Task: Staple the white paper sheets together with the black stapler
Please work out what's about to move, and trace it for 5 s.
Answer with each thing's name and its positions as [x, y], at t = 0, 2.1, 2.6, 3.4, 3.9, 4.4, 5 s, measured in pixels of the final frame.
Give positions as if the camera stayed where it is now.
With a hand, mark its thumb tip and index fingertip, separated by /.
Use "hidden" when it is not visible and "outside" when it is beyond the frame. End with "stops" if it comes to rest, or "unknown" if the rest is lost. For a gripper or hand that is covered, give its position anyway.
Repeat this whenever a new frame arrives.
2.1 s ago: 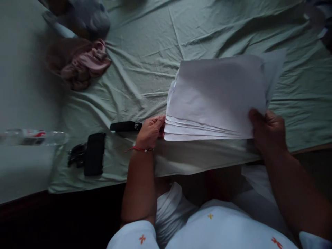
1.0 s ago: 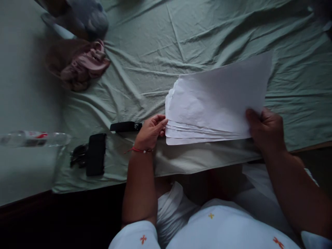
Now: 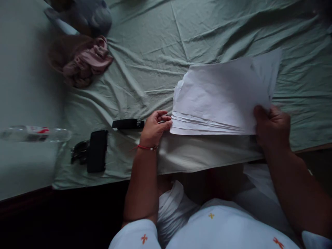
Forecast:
stack of white paper sheets: [222, 98] [217, 77] [217, 108] [232, 89] stops
left hand: [175, 122]/[167, 114] [169, 114]/[163, 113] [169, 110]/[166, 103] [185, 123]/[181, 129] [182, 128]/[179, 128] [182, 119]/[176, 125] [179, 114]/[173, 122]

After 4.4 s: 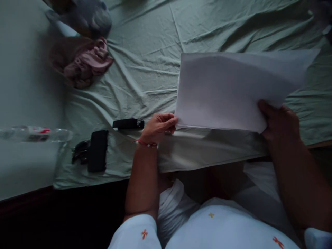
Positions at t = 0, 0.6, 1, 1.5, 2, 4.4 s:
stack of white paper sheets: [231, 90] [230, 90] [230, 90] [219, 106] [220, 86] [205, 99]
left hand: [181, 119]/[176, 125] [178, 114]/[173, 122] [178, 119]/[175, 121] [169, 107]/[175, 117] [173, 119]/[166, 113] [176, 119]/[170, 116]
right hand: [257, 102]/[261, 100] [258, 101]/[263, 104] [258, 102]/[263, 103] [250, 110]/[256, 113] [250, 113]/[258, 111] [232, 117]/[239, 113]

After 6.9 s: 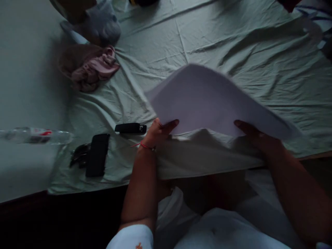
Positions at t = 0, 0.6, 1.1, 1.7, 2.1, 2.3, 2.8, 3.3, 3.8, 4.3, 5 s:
stack of white paper sheets: [206, 104] [223, 89] [225, 93] [229, 94] [221, 103] [223, 103] [225, 103] [226, 108] [237, 99] [232, 106] [229, 107]
black stapler: [131, 129] [131, 129] [131, 129] [131, 129] [131, 129] [131, 129] [131, 129] [135, 129] [155, 127] [164, 125] [164, 129]
left hand: [178, 121]/[175, 123] [177, 117]/[179, 130] [178, 122]/[175, 133] [173, 126]/[176, 137] [175, 109]/[175, 113] [175, 109]/[180, 113] [159, 116]/[156, 118] [130, 137]/[136, 120] [155, 134]/[160, 123] [159, 129]/[165, 120] [160, 134]/[166, 125]
right hand: [235, 124]/[241, 126] [249, 113]/[250, 117] [251, 112]/[252, 111] [256, 111]/[256, 112] [250, 114]/[249, 119] [255, 115]/[254, 119] [256, 113]/[253, 125] [249, 117]/[244, 124] [263, 110]/[268, 120] [255, 118]/[253, 123] [253, 118]/[247, 125]

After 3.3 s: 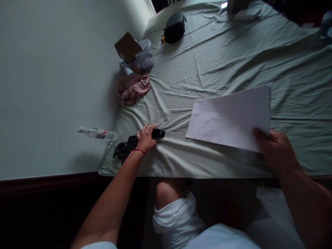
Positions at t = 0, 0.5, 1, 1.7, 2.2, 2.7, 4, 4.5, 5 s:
stack of white paper sheets: [231, 120] [238, 113] [236, 119] [231, 119] [228, 120] [228, 120] [226, 120] [232, 116] [229, 111]
black stapler: [156, 133] [171, 133] [178, 132] [177, 135] [177, 135] [183, 136] [173, 136] [160, 133] [160, 133]
left hand: [152, 140]/[157, 127] [170, 138]/[174, 130] [173, 135]/[179, 128] [173, 139]/[179, 132] [173, 139]/[180, 132] [176, 122]/[179, 118] [177, 130]/[174, 127] [167, 126]/[161, 122] [184, 118]/[189, 119]
right hand: [251, 129]/[250, 135] [260, 124]/[268, 133] [255, 130]/[258, 135] [251, 130]/[251, 136] [250, 130]/[249, 136] [249, 131]/[250, 139] [249, 132]/[250, 141] [255, 131]/[254, 136] unknown

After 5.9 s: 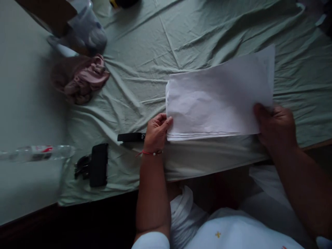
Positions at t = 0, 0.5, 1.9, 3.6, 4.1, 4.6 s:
stack of white paper sheets: [217, 100] [217, 105] [227, 98] [206, 98] [202, 92] [200, 102]
left hand: [176, 117]/[171, 118] [172, 112]/[170, 121] [169, 108]/[172, 119] [165, 119]/[156, 113] [161, 122]/[152, 119] [166, 122]/[155, 117]
right hand: [253, 104]/[252, 107] [258, 101]/[257, 109] [266, 99]/[263, 105] [240, 121]/[249, 116] unknown

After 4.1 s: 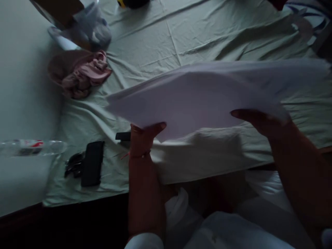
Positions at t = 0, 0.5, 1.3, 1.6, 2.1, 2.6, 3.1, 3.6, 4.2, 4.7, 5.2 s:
stack of white paper sheets: [205, 97] [203, 107] [208, 99] [205, 99] [202, 98] [203, 95] [200, 98] [201, 101] [204, 94] [201, 88] [198, 108]
left hand: [164, 123]/[154, 120] [167, 124]/[157, 118] [169, 127]/[162, 119] [168, 122]/[160, 118] [161, 113]/[159, 110] [161, 116]/[157, 112] [160, 112]/[159, 108] [167, 124]/[158, 116] [164, 118]/[161, 119] [156, 111]/[156, 122] unknown

